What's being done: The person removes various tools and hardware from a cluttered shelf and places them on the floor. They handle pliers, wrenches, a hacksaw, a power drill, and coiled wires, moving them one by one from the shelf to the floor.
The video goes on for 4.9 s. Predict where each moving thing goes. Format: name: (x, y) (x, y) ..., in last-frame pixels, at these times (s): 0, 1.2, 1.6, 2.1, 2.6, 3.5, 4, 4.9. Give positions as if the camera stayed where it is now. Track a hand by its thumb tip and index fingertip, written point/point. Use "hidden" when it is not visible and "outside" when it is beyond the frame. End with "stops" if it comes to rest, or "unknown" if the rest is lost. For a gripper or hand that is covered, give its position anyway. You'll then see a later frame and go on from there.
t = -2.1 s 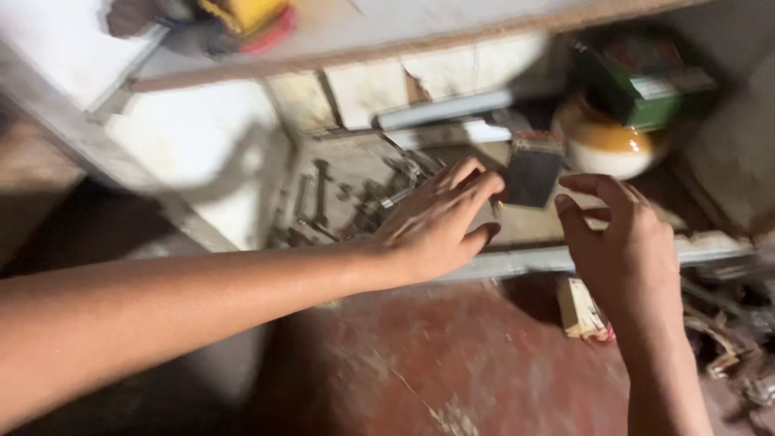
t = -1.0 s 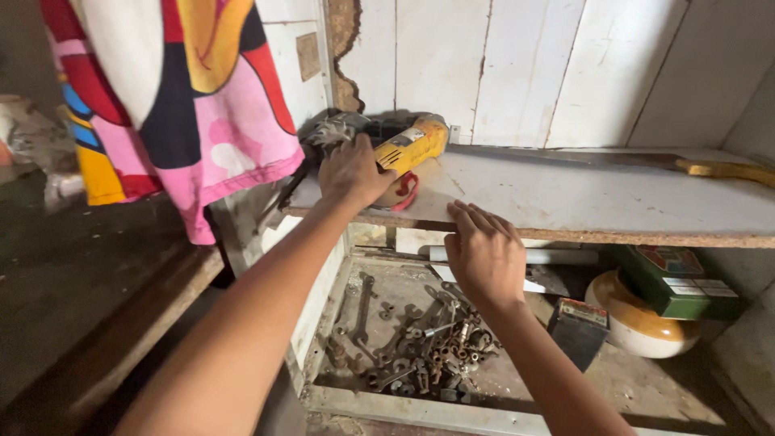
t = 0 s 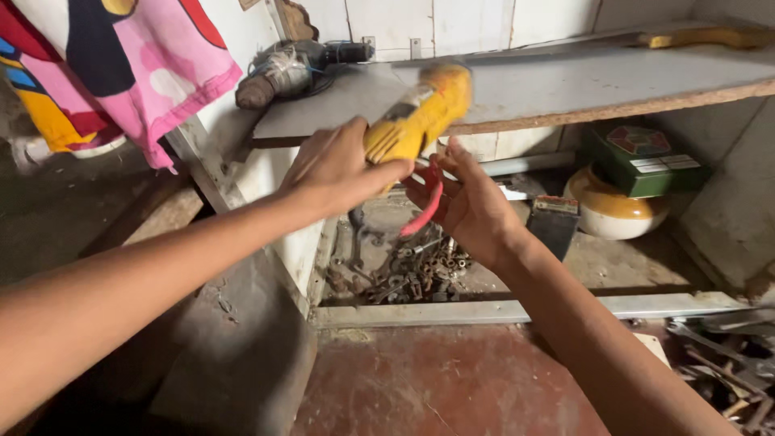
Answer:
yellow angle grinder: (418, 121) (494, 397) (492, 393) (482, 391) stops
dark gray power drill: (294, 65) (294, 65) (294, 65) (294, 65) (294, 65) (317, 87) (340, 104) outside
left hand: (409, 172)/(375, 152) (438, 425)/(448, 366) (420, 408)/(431, 375) (434, 292)/(449, 281) (347, 90)/(333, 74) (333, 116)/(274, 69) (342, 139)/(320, 129) outside/(651, 399)
right hand: (456, 140)/(424, 155) (534, 412)/(510, 411) (527, 413)/(505, 419) (513, 277)/(497, 282) (391, 131)/(402, 111) (380, 152)/(399, 124) (418, 164)/(430, 140) outside

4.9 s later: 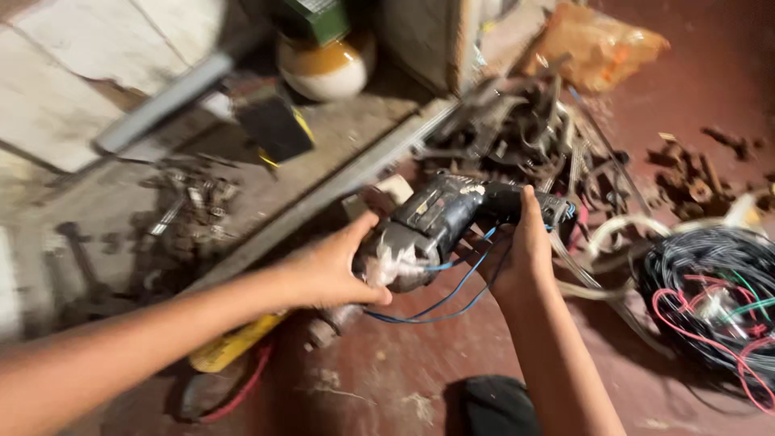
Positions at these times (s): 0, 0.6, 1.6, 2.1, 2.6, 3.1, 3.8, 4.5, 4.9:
dark gray power drill: (424, 230) (474, 270) (511, 241) stops
left hand: (389, 298)/(379, 214) (393, 296)/(427, 249) (159, 166)/(188, 96) outside outside outside outside outside outside
right hand: (529, 185)/(486, 191) (537, 246)/(519, 247) (262, 64)/outside outside outside outside outside outside outside

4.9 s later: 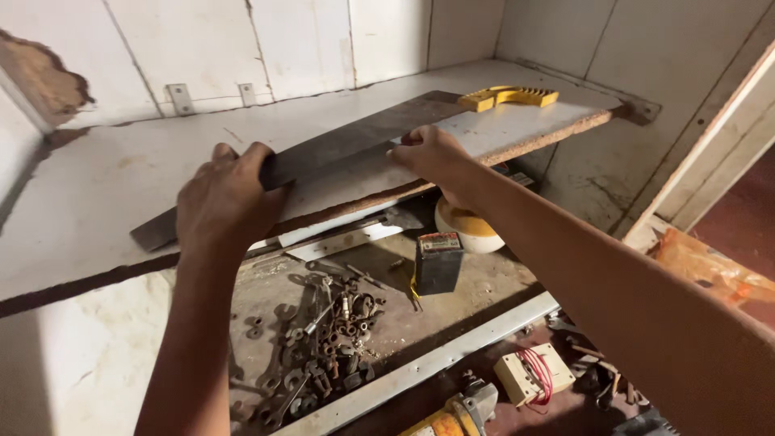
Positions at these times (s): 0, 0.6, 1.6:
hand saw with yellow handle: (369, 136) (382, 120) outside
left hand: (295, 190)/(267, 170) (274, 179)/(262, 150) outside
right hand: (388, 151)/(403, 144) (391, 151)/(402, 148) outside

